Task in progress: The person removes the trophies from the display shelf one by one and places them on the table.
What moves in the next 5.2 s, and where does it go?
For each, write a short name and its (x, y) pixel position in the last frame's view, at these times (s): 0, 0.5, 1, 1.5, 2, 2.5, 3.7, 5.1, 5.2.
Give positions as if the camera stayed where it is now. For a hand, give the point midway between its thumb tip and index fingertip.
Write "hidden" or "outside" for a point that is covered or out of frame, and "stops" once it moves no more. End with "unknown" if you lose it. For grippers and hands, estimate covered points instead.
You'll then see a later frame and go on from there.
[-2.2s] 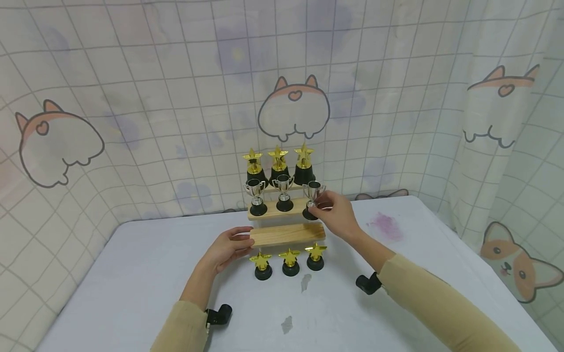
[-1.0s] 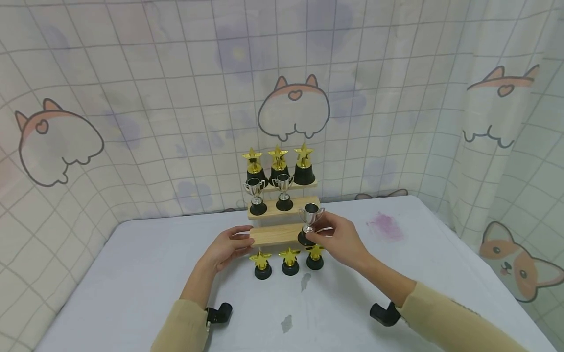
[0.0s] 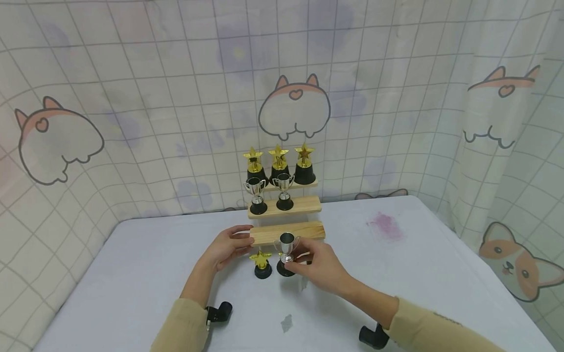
silver cup trophy with black base: (286, 254) (277, 269) (268, 282) (263, 284) (262, 279) (258, 281) (259, 271) stops
right hand: (285, 257) (276, 270) (267, 282) (262, 283) (261, 278) (258, 280) (259, 271) (285, 272) (287, 267)

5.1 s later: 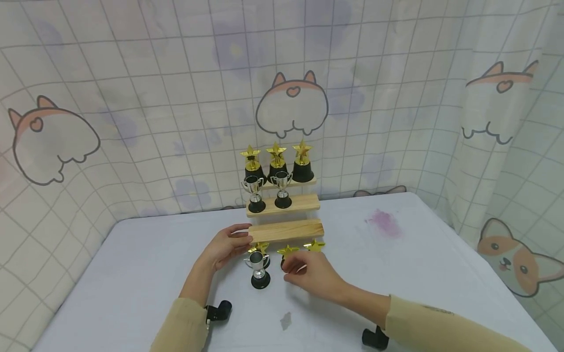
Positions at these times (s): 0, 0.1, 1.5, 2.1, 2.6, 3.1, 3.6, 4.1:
right hand: (283, 270) (286, 265) (291, 209) (287, 194) (283, 193) stops

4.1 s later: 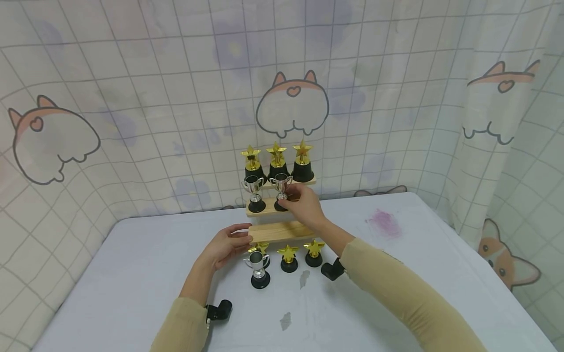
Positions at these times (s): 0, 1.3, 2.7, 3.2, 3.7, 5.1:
silver cup trophy with black base: (281, 193) (284, 199) (289, 219) (291, 228) (292, 235) (294, 265)
right hand: (281, 196) (282, 204) (287, 224) (290, 232) (290, 240) (292, 266)

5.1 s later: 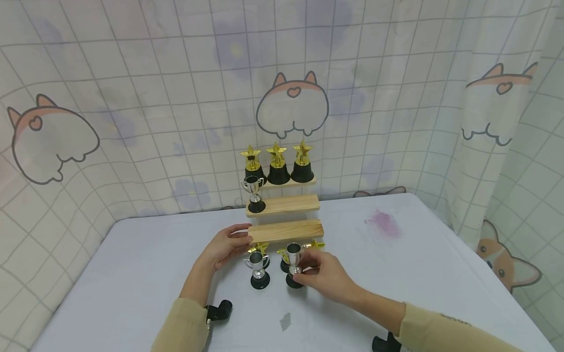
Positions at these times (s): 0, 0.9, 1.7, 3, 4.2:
right hand: (292, 266) (291, 273) (290, 268) (289, 267) (311, 263)

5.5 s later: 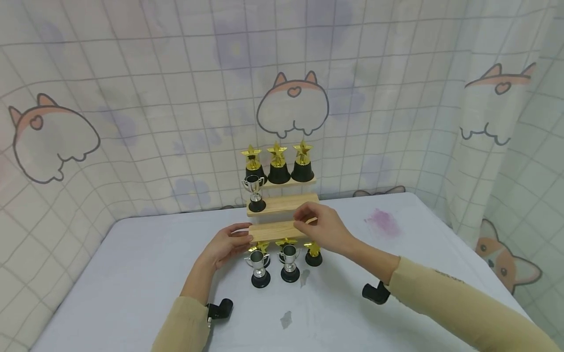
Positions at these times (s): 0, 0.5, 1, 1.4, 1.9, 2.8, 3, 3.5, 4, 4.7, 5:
silver cup trophy with black base: (256, 194) (256, 194) (256, 194) (256, 194) (254, 193) (254, 193) (254, 193) (256, 192) (258, 192) (268, 196) (275, 197)
right hand: (293, 219) (280, 205) (270, 198) (263, 196) (257, 196) (255, 197) (256, 196) (256, 196) (259, 196) (269, 200) (274, 201)

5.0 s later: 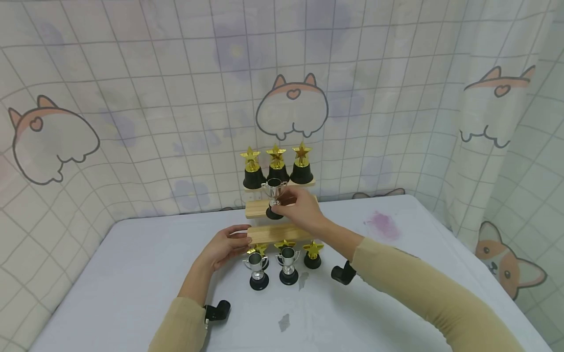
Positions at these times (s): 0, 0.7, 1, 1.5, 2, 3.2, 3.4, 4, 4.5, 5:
silver cup trophy with black base: (274, 198) (290, 210) (297, 215) (313, 225) (319, 239) (321, 261) (321, 262) (319, 267) stops
right hand: (273, 203) (288, 213) (295, 219) (310, 230) (316, 242) (318, 262) (318, 264) (316, 268) stops

